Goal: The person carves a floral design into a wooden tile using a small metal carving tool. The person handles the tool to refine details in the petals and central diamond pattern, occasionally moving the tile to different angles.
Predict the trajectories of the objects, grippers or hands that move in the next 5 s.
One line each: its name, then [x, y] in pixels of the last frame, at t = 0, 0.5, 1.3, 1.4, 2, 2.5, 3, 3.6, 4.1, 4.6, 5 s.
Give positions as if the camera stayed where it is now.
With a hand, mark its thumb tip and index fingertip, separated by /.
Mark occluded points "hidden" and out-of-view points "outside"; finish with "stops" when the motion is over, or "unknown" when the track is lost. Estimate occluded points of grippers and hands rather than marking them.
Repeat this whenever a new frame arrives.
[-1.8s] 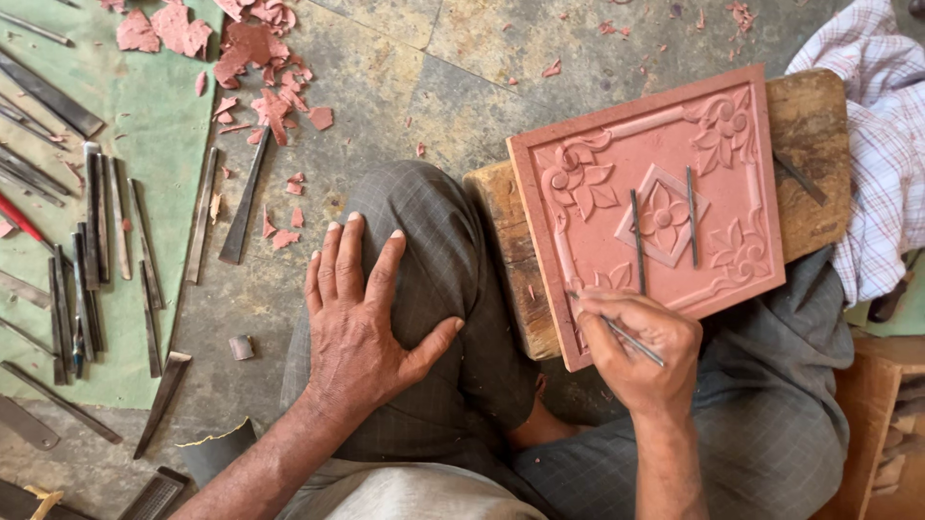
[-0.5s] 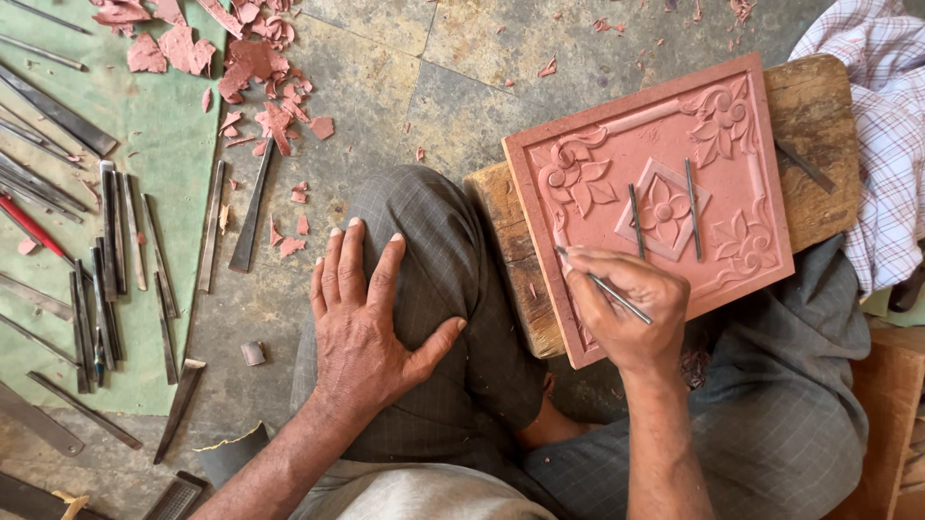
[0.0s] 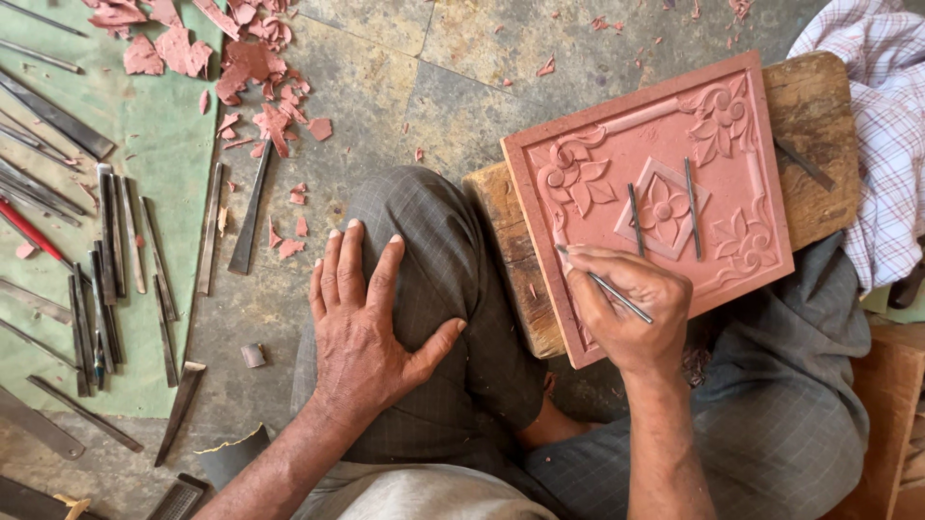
thin metal carving chisel: [606, 285] [614, 299] [617, 329] [618, 338] [613, 320] [613, 320] [614, 325] [621, 342] stops
right hand: [581, 274]/[579, 259] [587, 282]/[583, 269] [587, 303]/[586, 289] [591, 310]/[591, 295] [587, 298]/[587, 285] [586, 298]/[585, 286] [587, 301]/[587, 291] [593, 314]/[594, 303] [591, 311]/[590, 300] [591, 307]/[592, 294] [592, 313]/[593, 301]

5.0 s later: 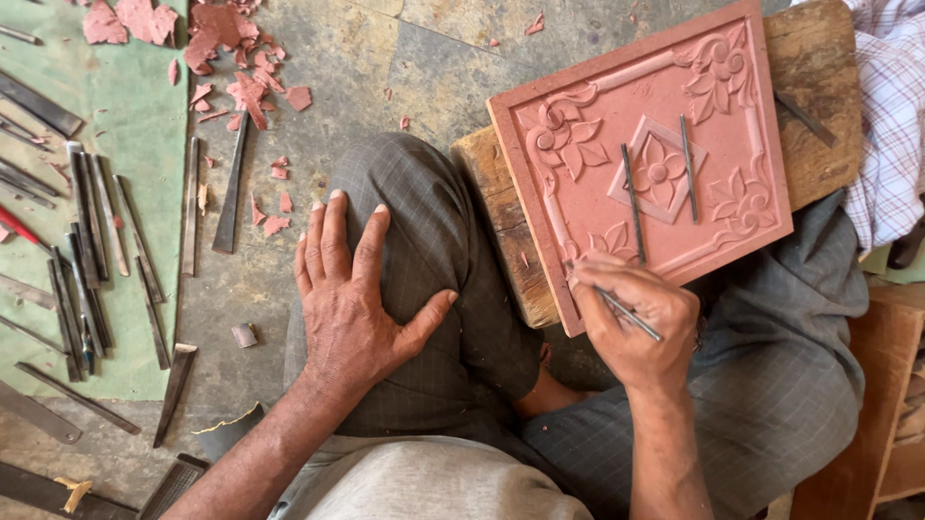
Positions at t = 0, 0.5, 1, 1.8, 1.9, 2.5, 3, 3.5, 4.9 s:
thin metal carving chisel: [613, 302] [613, 293] [612, 303] [610, 295] [614, 310] [614, 297] [610, 295] [618, 308] [717, 165]
thin metal carving chisel: [689, 169] [689, 169] [689, 169] [689, 169] [689, 169] [689, 169] [689, 169] [689, 169] [725, 193]
right hand: [584, 278]/[585, 266] [583, 270]/[585, 257] [584, 274]/[583, 263] [578, 270]/[581, 261] [582, 277]/[584, 269] [581, 270]/[584, 258] [579, 269]/[584, 257] [583, 278]/[585, 270] [687, 210]/[688, 205]

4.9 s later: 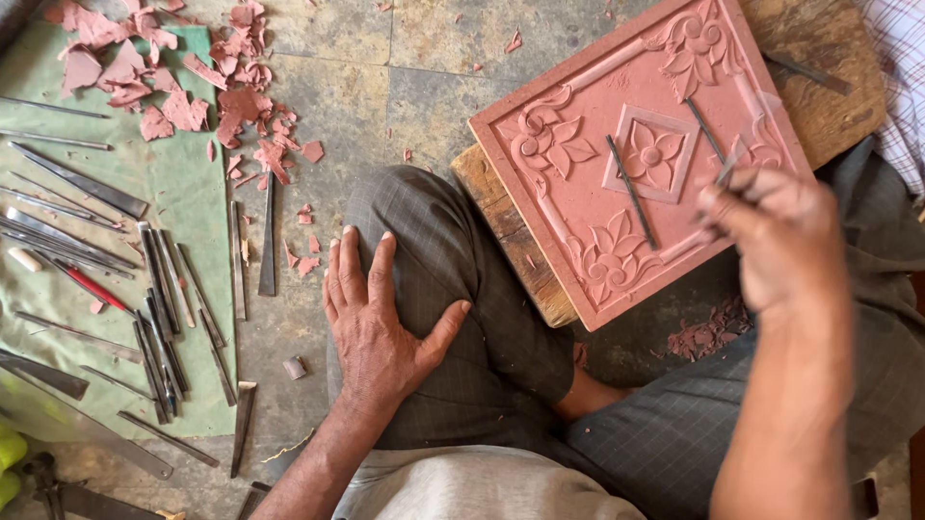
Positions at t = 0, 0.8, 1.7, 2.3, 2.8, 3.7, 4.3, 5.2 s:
thin metal carving chisel: [726, 176] [622, 292] [626, 298] [639, 322] [638, 327] [630, 317] stops
right hand: [699, 196]/[700, 191] [587, 262]/[597, 261] [591, 273]/[597, 268] [599, 292]/[607, 289] stops

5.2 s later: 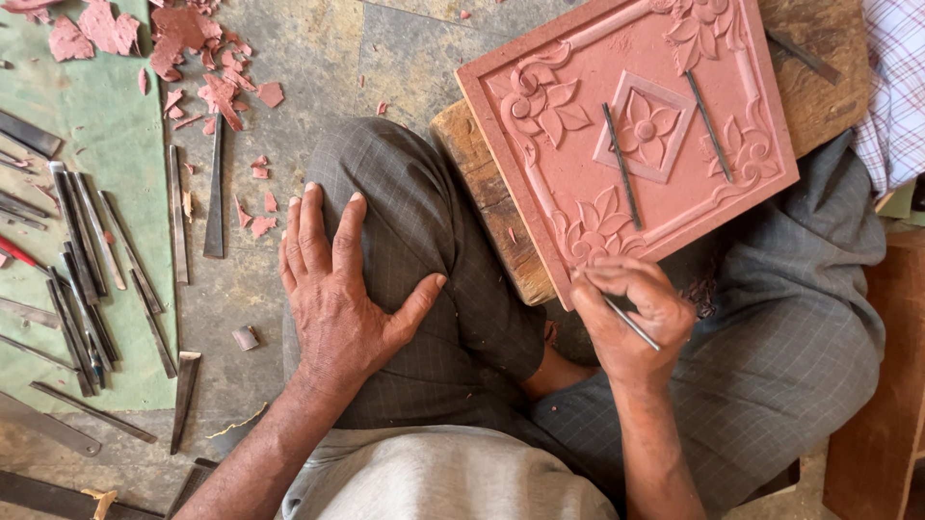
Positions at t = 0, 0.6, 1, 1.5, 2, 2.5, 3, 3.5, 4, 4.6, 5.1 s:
thin metal carving chisel: [617, 311] [622, 323] [620, 322] [623, 317] [622, 317] [624, 331] [626, 326] [648, 315] [632, 321] [618, 309] [668, 297]
right hand: [582, 280]/[591, 277] [580, 284]/[592, 283] [580, 288]/[592, 284] [583, 287]/[596, 287] [588, 280]/[601, 280] [586, 292]/[603, 292] [585, 289]/[600, 286] [605, 295]/[614, 279] [599, 294]/[604, 286] [593, 290]/[597, 282] [636, 291]/[647, 285]

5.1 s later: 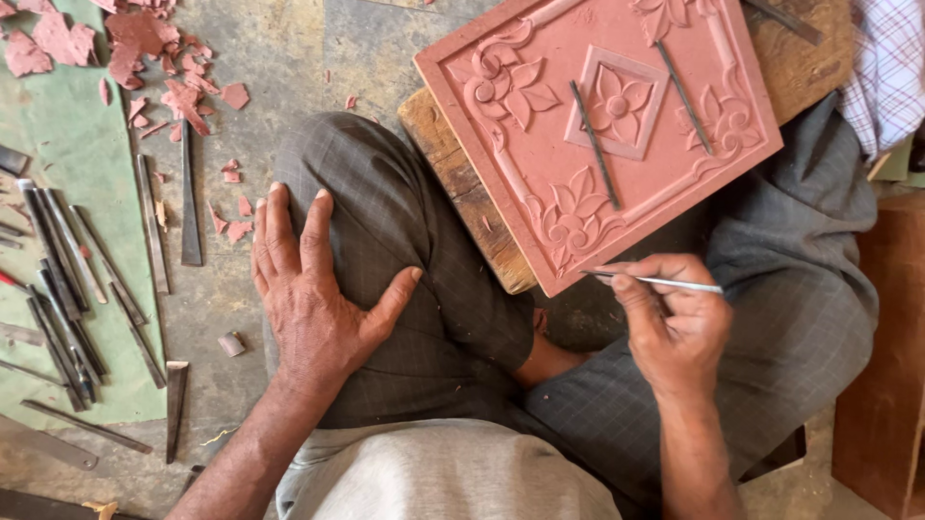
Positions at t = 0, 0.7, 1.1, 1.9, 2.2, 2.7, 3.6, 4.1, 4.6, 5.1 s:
thin metal carving chisel: [652, 280] [623, 273] [639, 270] [628, 278] [643, 271] [633, 271] [642, 269] stops
right hand: [619, 277]/[630, 269] [592, 275]/[609, 268] [608, 269]/[622, 265] [601, 276]/[613, 273] [608, 273]/[623, 268] [603, 275]/[615, 269] [613, 269]/[629, 265] stops

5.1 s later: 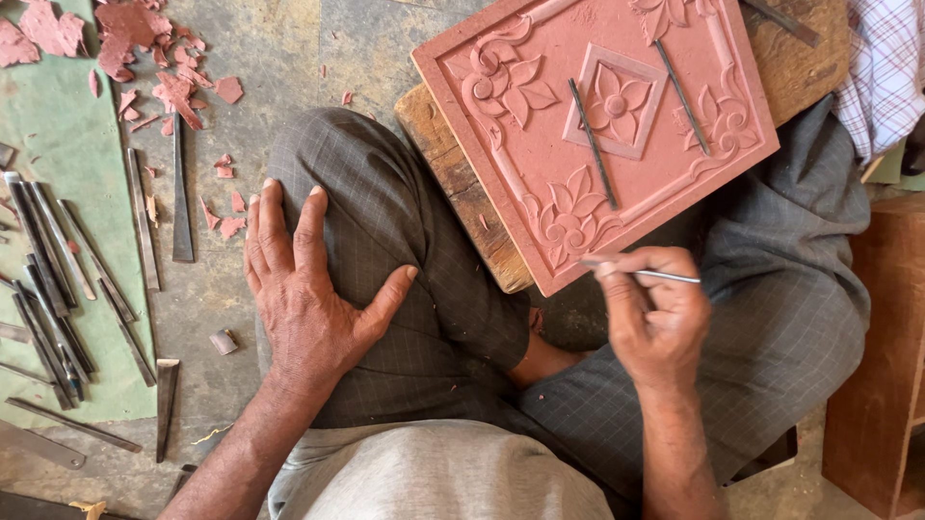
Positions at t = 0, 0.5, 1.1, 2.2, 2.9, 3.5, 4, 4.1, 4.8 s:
thin metal carving chisel: [642, 272] [650, 268] [673, 257] [676, 234] [675, 229] [698, 232] [674, 249] [691, 240] [699, 229]
right hand: [607, 268]/[622, 264] [625, 263]/[638, 258] [645, 254]/[657, 249] [648, 241]/[660, 233] [647, 235]/[657, 231] [660, 237]/[673, 228] [655, 250]/[664, 243] [664, 242]/[673, 237] [659, 233]/[673, 227]

